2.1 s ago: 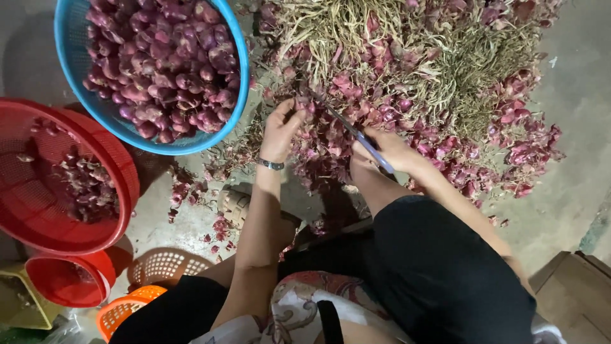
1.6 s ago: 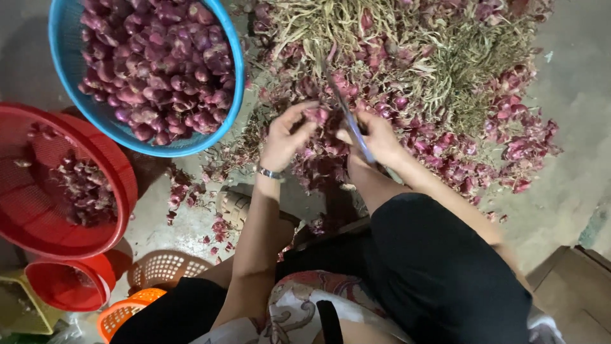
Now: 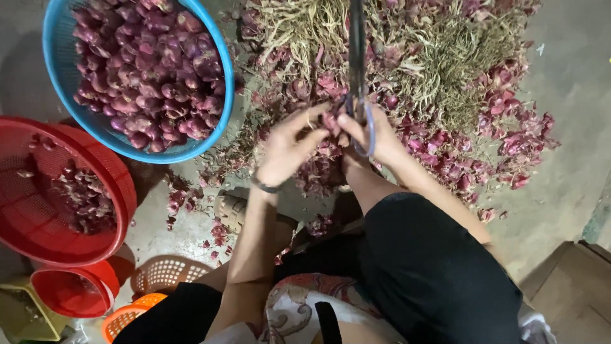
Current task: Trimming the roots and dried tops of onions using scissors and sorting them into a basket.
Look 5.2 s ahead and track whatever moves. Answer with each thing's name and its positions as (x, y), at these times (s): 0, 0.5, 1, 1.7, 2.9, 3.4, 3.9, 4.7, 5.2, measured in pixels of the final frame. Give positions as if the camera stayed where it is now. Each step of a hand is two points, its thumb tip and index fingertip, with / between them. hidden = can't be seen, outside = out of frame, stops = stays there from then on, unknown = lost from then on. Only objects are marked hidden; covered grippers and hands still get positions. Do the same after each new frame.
purple-handled scissors: (357, 91) (358, 92) (347, 130) (352, 132) (379, 107) (382, 115) (379, 114) (363, 127) (343, 129)
small red onion: (331, 120) (312, 114) (286, 97) (286, 102) hidden hidden hidden hidden hidden
small red onion: hidden hidden hidden hidden hidden hidden hidden (304, 99) (294, 109)
left hand: (324, 130)/(326, 106) (311, 118)/(307, 107) (284, 114)/(276, 101) (291, 114)/(280, 101) unknown
right hand: (339, 116)/(339, 116) (337, 125)/(342, 111) (352, 155)/(363, 130) (356, 158)/(368, 135) (375, 129)/(384, 124) (377, 136)/(389, 131) (371, 135)/(385, 131) (366, 149)/(373, 142) (348, 151)/(357, 144)

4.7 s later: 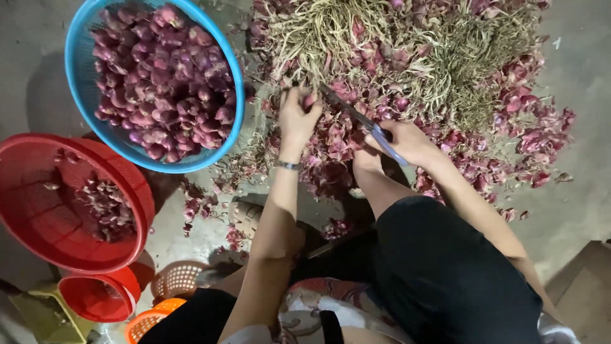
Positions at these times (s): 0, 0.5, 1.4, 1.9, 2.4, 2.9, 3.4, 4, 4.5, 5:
purple-handled scissors: (368, 124) (347, 127) (355, 121) (366, 97) (341, 124) (355, 116) (340, 126) (377, 92) (375, 99) (372, 109)
small red onion: (307, 99) (298, 109) (332, 126) (343, 139) (342, 142) (348, 137) (347, 145) (358, 132) (350, 130) (348, 141)
left hand: (322, 105)/(311, 93) (310, 113)/(296, 102) (333, 139)/(329, 116) (330, 145)/(338, 150) (348, 142)/(340, 132) (341, 143)/(341, 136) (345, 150)/(342, 150) (329, 142)/(333, 142) (351, 144)/(341, 139) (332, 131)/(332, 123)
right hand: (371, 147)/(379, 139) (352, 149)/(362, 141) (340, 143)/(350, 124) (357, 142)/(359, 136) (352, 147)/(356, 125) (354, 136)/(363, 120) (355, 137)/(360, 123) (364, 127)/(362, 129) (357, 130)/(360, 118) (356, 142)/(363, 130)

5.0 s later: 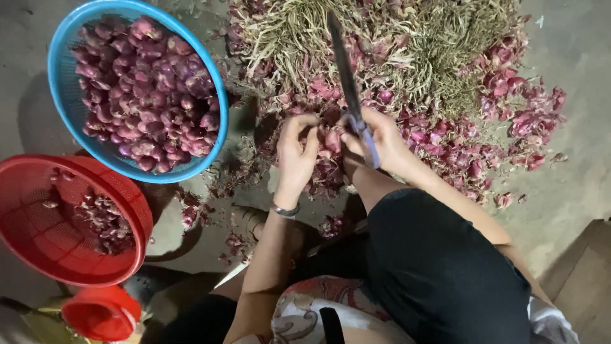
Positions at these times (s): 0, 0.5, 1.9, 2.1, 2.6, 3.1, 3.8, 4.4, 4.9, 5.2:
purple-handled scissors: (353, 105) (338, 118) (324, 123) (332, 118) (362, 89) (349, 113) (354, 101) (357, 118) (335, 125) (341, 123)
small red onion: (333, 140) (337, 143) (331, 145) (335, 143) (340, 133) (335, 140) (329, 129) (288, 114) (292, 111) (293, 116)
left hand: (316, 131)/(315, 123) (330, 144)/(328, 138) (335, 148)/(326, 144) (332, 145)/(332, 144) (329, 141)/(324, 132) (331, 148)/(328, 151) (329, 139)/(328, 123) (282, 120)/(276, 113) (292, 122)/(287, 117) (285, 119)/(285, 112)
right hand: (341, 140)/(346, 127) (339, 140)/(349, 123) (334, 139)/(343, 120) (341, 132)/(345, 118) (344, 124)/(346, 115) (339, 131)/(347, 120) (339, 137)/(346, 113) (353, 141)/(363, 114) (339, 151)/(353, 123) (340, 149)/(355, 131)

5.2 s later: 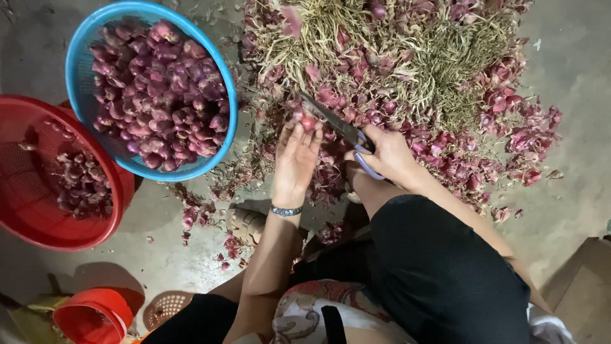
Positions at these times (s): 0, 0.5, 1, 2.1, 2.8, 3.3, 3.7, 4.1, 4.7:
purple-handled scissors: (349, 133) (359, 90) (373, 87) (393, 136) (354, 160) (324, 143) (326, 142) (324, 145) (336, 112)
small red onion: (307, 121) (248, 97) (186, 71) stops
small red onion: hidden hidden hidden (283, 106) (273, 114) (277, 119) (281, 120) (282, 121) (315, 140)
bunch of onions with dried stalks: (305, 33) (311, 32) (311, 34) (296, 44) stops
left hand: (299, 124)/(298, 118) (269, 84)/(262, 66) (300, 103)/(287, 97) (294, 108)/(288, 98) (278, 113)/(272, 103) (277, 116)/(275, 108) (283, 119)/(281, 109) (281, 119)/(277, 108) (317, 156)/(310, 132)
right hand: (347, 157)/(362, 141) (357, 104)/(371, 105) (372, 105)/(378, 103) (385, 141)/(391, 131) (343, 171)/(357, 158) (324, 161)/(334, 153) (319, 157)/(337, 154) (319, 161)/(336, 155) (319, 149)/(332, 137)

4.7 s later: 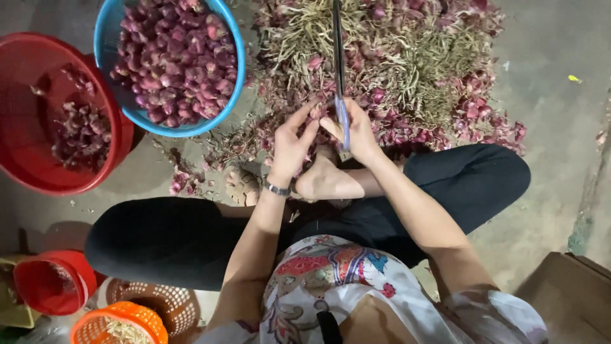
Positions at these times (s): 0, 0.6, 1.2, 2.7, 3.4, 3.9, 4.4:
purple-handled scissors: (339, 91) (351, 110) (351, 124) (363, 101) (346, 107) (358, 103) (345, 108)
small red onion: (318, 112) (330, 132) (324, 152) (333, 140) (332, 144) (326, 131) (329, 142)
left hand: (318, 124)/(315, 101) (326, 147)/(327, 128) (314, 137)/(319, 146) (323, 151)/(323, 152) (327, 149)/(328, 158) (319, 139)/(324, 147) (329, 154)/(331, 132)
right hand: (320, 123)/(333, 115) (333, 140)/(340, 125) (329, 158)/(333, 144) (342, 127)/(341, 128) (336, 132)/(339, 136) (322, 147)/(333, 122) (331, 137)/(335, 142)

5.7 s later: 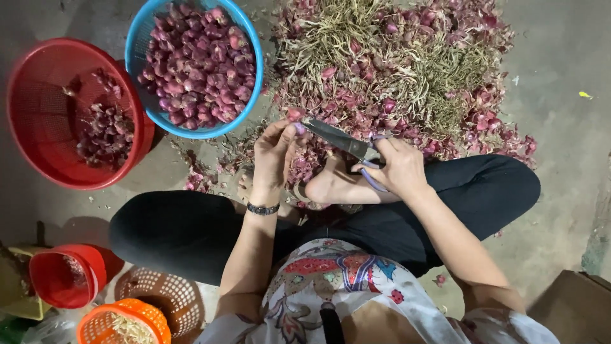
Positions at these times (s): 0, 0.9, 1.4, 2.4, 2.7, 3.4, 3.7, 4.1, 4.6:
purple-handled scissors: (355, 147) (354, 155) (357, 113) (359, 116) (365, 103) (361, 121) (346, 134) (344, 133) (365, 114)
small red onion: (298, 127) (303, 129) (335, 146) hidden hidden hidden hidden hidden hidden
small red onion: hidden hidden hidden hidden hidden hidden (305, 110) (314, 116) (334, 142)
bunch of onions with dried stalks: (327, 38) (327, 38) (327, 38) (327, 38) (327, 38) (332, 46) (326, 52) stops
left hand: (290, 126)/(293, 124) (294, 127)/(292, 127) (340, 152)/(333, 143) (296, 131)/(299, 130) (309, 96)/(309, 86) (306, 100)/(305, 94) (307, 107)/(307, 96) (317, 118)/(314, 103) (337, 148)/(339, 132)
right hand: (356, 167)/(377, 150) (356, 176)/(371, 163) (341, 142)/(351, 133) (357, 143)/(364, 133) (364, 121)/(373, 119) (359, 135)/(365, 131) (343, 151)/(355, 144) (344, 147)/(353, 144) (339, 146)/(347, 133)

